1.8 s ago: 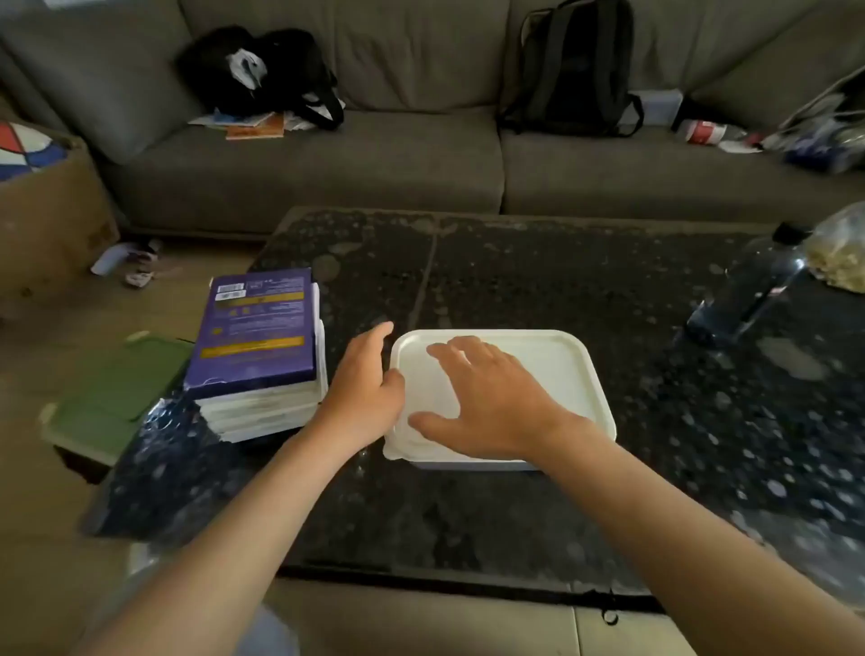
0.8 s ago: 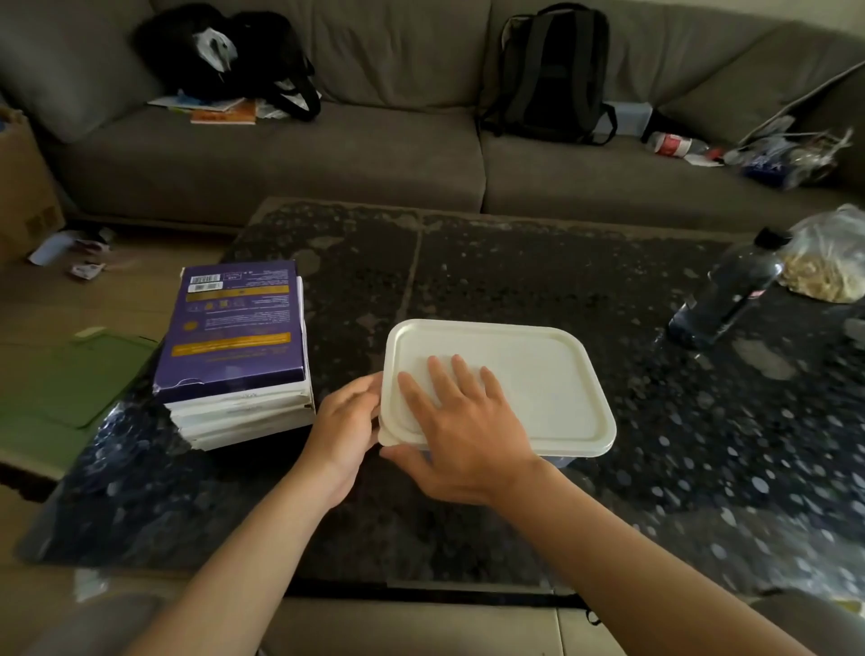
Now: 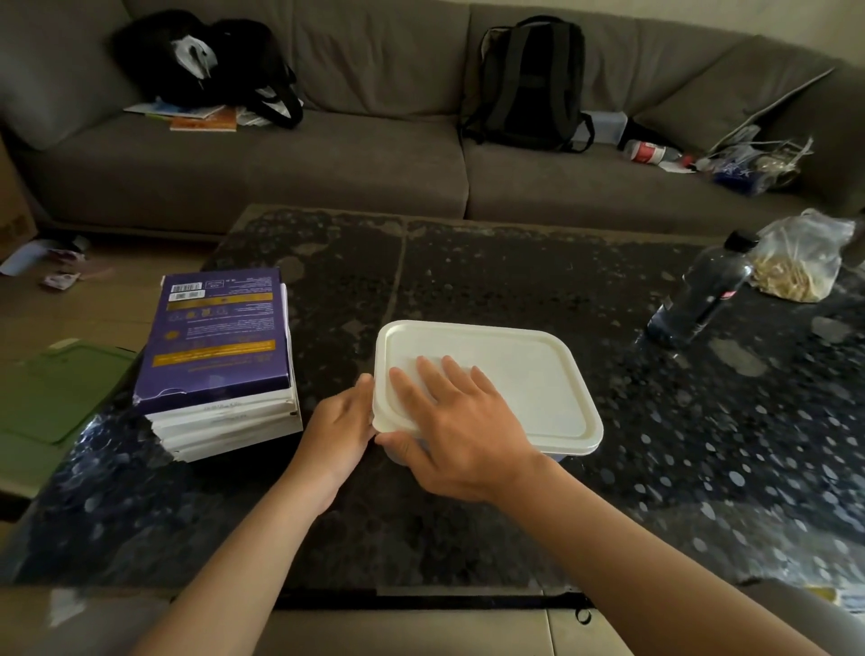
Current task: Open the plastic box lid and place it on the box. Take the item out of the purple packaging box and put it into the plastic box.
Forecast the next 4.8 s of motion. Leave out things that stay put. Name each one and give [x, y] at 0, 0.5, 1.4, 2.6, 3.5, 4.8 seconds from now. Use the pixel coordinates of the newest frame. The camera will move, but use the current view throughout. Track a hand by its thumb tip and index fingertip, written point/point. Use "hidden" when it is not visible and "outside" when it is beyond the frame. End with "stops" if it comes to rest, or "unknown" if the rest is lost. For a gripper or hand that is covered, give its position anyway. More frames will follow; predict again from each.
white plastic lid: [484, 384] [480, 392] [490, 388] [706, 234] [502, 323] [496, 343]
clear plastic box: [489, 446] [489, 458] [497, 453] [484, 396] [496, 410] [500, 426]
left hand: [371, 368]/[404, 398] [374, 385]/[394, 386] [397, 390]/[400, 389] [380, 377]/[380, 343] [392, 384]/[390, 360] [185, 401]/[186, 350]
right hand: [384, 432]/[401, 373] [384, 444]/[402, 394] [405, 442]/[413, 375] [783, 230]/[785, 231] [579, 352]/[578, 351] [228, 405]/[223, 362]

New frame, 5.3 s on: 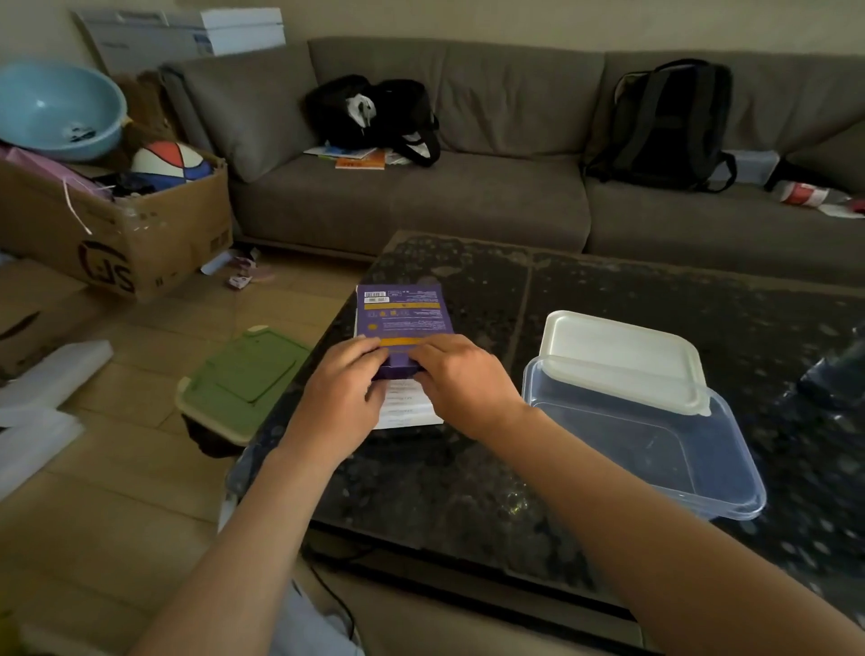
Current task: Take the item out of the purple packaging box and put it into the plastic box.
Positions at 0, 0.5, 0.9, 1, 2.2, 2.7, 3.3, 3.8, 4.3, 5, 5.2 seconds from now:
purple packaging box: [404, 327] [505, 316] [600, 342] [599, 351] [594, 364] [598, 381] [594, 380] [596, 373] [588, 369] stops
left hand: [376, 388]/[380, 353] [522, 340]/[503, 311] [565, 327]/[530, 288] [571, 325]/[522, 302] [596, 366]/[568, 344] [599, 388]/[577, 359] [584, 382]/[567, 358] [604, 376]/[562, 349] [571, 365]/[538, 345] [548, 362]/[538, 348] [531, 366]/[558, 362]
right hand: [420, 377]/[420, 362] [553, 320]/[539, 298] [681, 346]/[678, 348] [703, 350]/[692, 355] [699, 368]/[698, 359] [693, 381]/[692, 393] [695, 386]/[699, 396] [683, 370]/[689, 373] [717, 365]/[709, 373] [717, 361]/[712, 341] [689, 369]/[675, 365]

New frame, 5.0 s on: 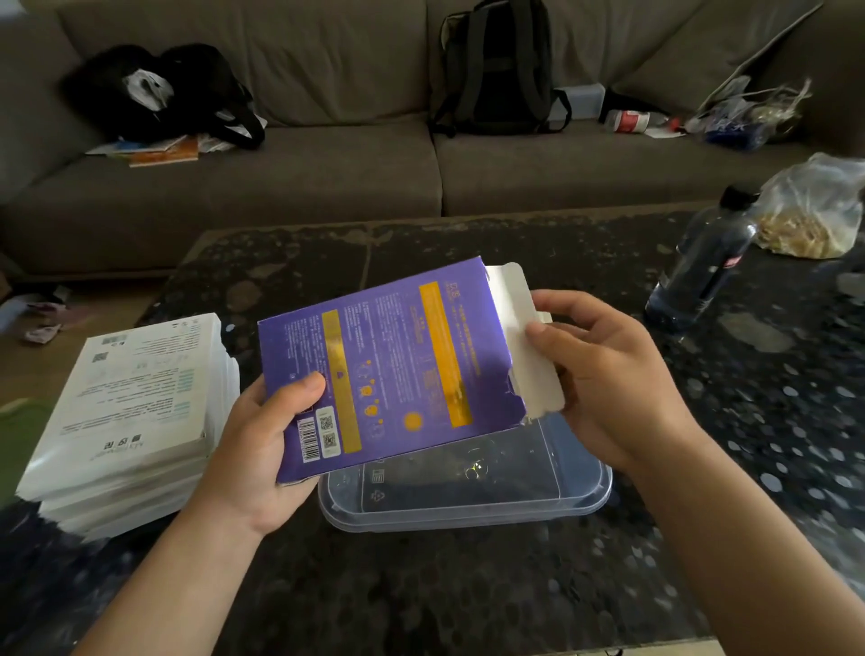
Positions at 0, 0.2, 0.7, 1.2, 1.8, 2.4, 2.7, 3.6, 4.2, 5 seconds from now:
purple packaging box: [389, 368] [391, 365] [395, 380] [402, 384] [368, 412] [352, 409] [356, 413] [352, 410] [337, 404] [288, 369]
blue and white sachet: hidden hidden hidden hidden hidden hidden hidden hidden [445, 369] [543, 338]
left hand: [328, 381]/[334, 356] [312, 389]/[343, 375] [347, 394]/[339, 361] [347, 373]/[335, 346] [431, 524]/[398, 308] [408, 503]/[382, 319] [413, 506]/[390, 329] [419, 484]/[389, 324] [402, 487]/[386, 330] [366, 446]/[315, 296]
right hand: [527, 327]/[518, 303] [494, 347]/[479, 346] [479, 360]/[477, 360] [475, 379]/[462, 358] [440, 400]/[423, 378] [451, 397]/[456, 381] [459, 406]/[455, 397] [449, 413]/[429, 423] [484, 356]/[499, 369] [589, 341]/[577, 317]

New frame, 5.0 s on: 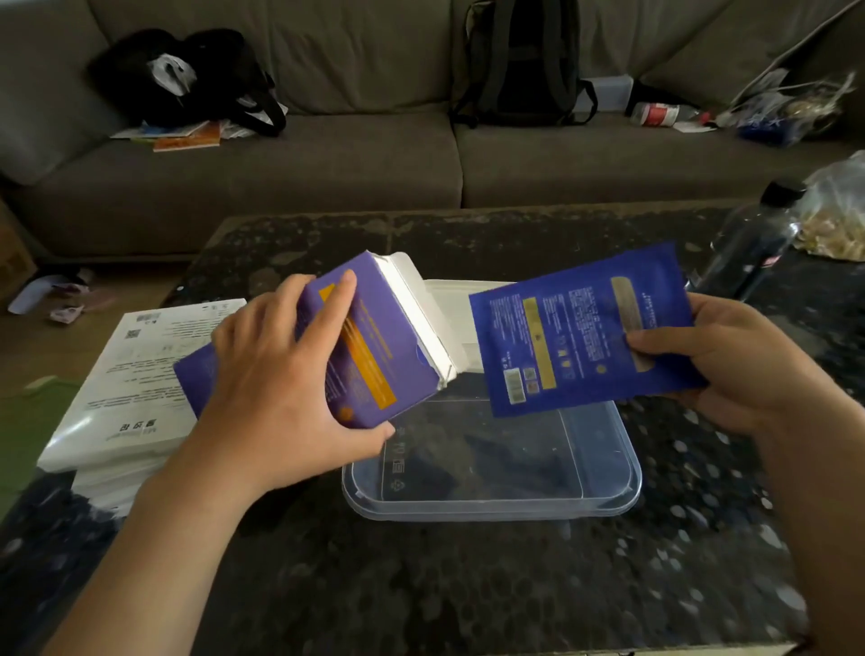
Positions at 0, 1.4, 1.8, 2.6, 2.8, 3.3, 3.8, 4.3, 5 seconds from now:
purple packaging box: [318, 354] [345, 366] [371, 391] [387, 404] [389, 405] [390, 403] [343, 376] [292, 322] [332, 351]
blue and white sachet: [584, 331] [460, 459] [473, 466] [492, 475] [492, 475] [492, 475] [492, 475] [492, 475] hidden
blue and white sachet: hidden hidden hidden hidden hidden [508, 385] [520, 344] [574, 418] [481, 447]
left hand: [393, 435]/[345, 283] [413, 447]/[365, 282] [428, 480]/[410, 312] [442, 491]/[432, 322] [451, 490]/[437, 331] [454, 489]/[439, 332] [414, 466]/[392, 301] [372, 408]/[305, 244] [402, 436]/[355, 274]
right hand: [622, 337]/[610, 312] [480, 462]/[449, 442] [497, 460]/[490, 457] [507, 386]/[493, 376] [507, 396]/[474, 397] [482, 395]/[497, 391] [566, 356]/[538, 321] [588, 368]/[605, 352] [534, 442]/[476, 419]

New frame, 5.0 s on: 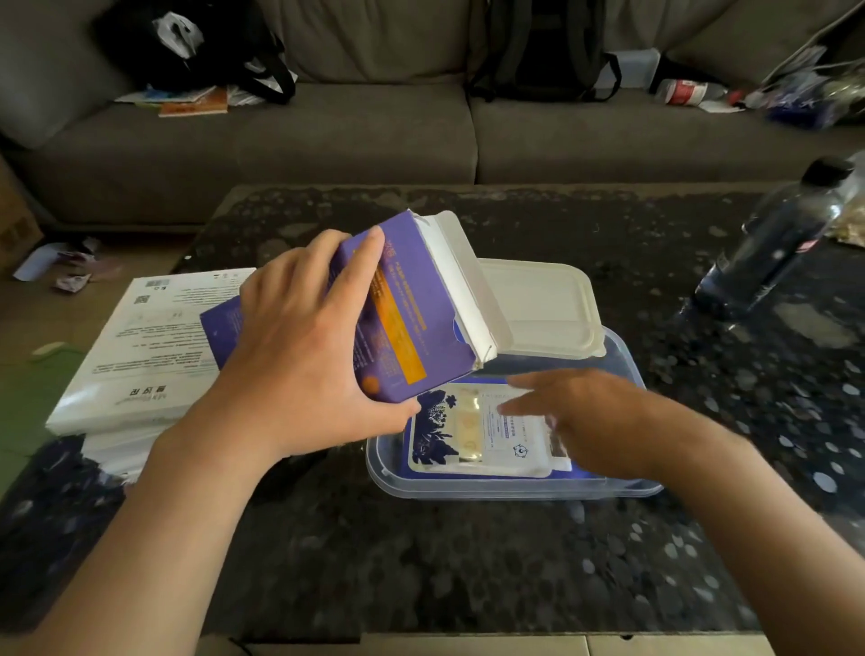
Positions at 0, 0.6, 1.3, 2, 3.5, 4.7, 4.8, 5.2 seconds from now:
purple packaging box: [349, 322] [378, 352] [393, 354] [414, 363] [394, 357] [341, 313] [348, 315] [376, 343]
blue and white sachet: [497, 427] [501, 441] [529, 448] [529, 448] [529, 448] [529, 448] hidden hidden
blue and white sachet: hidden hidden hidden hidden [537, 339] [502, 417] [505, 429] [505, 437]
left hand: [419, 413]/[374, 242] [437, 440]/[416, 277] [458, 437]/[436, 279] [471, 439]/[467, 288] [461, 443]/[448, 292] [418, 401]/[378, 248] [421, 404]/[384, 250] [440, 425]/[417, 276]
right hand: [550, 424]/[491, 399] [523, 452]/[480, 435] [593, 322]/[567, 308] [515, 367]/[482, 354] [532, 341]/[525, 317] [568, 409]/[523, 402] [570, 417]/[520, 399] [522, 474]/[480, 409]

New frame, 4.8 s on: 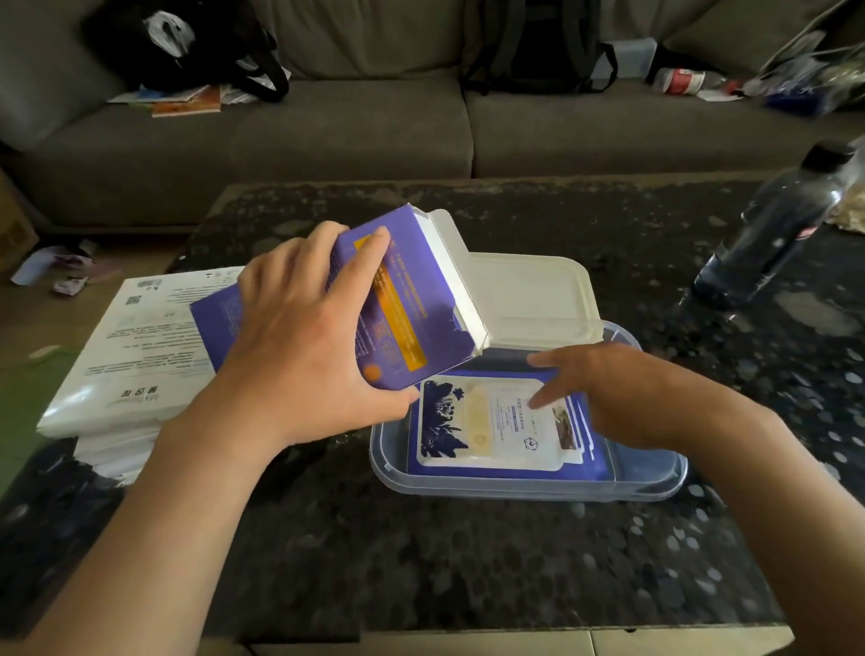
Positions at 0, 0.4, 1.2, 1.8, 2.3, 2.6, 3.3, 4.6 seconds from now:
purple packaging box: [341, 311] [370, 339] [406, 354] [404, 359] [385, 354] [329, 321] [307, 291] [385, 350]
blue and white sachet: [503, 423] [503, 432] [524, 442] [524, 442] [524, 442] [524, 442] [524, 442] hidden
blue and white sachet: hidden hidden hidden [531, 347] [539, 339] [557, 307] [497, 406] [501, 439]
left hand: [417, 400]/[376, 244] [436, 421]/[411, 270] [475, 442]/[456, 279] [470, 446]/[459, 288] [448, 444]/[438, 289] [404, 409]/[378, 251] [388, 381]/[338, 220] [448, 437]/[428, 284]
right hand: [569, 410]/[518, 394] [521, 469]/[478, 404] [520, 364]/[524, 328] [504, 361]/[511, 338] [541, 353]/[522, 327] [587, 341]/[585, 305] [552, 414]/[513, 405] [518, 472]/[476, 398]

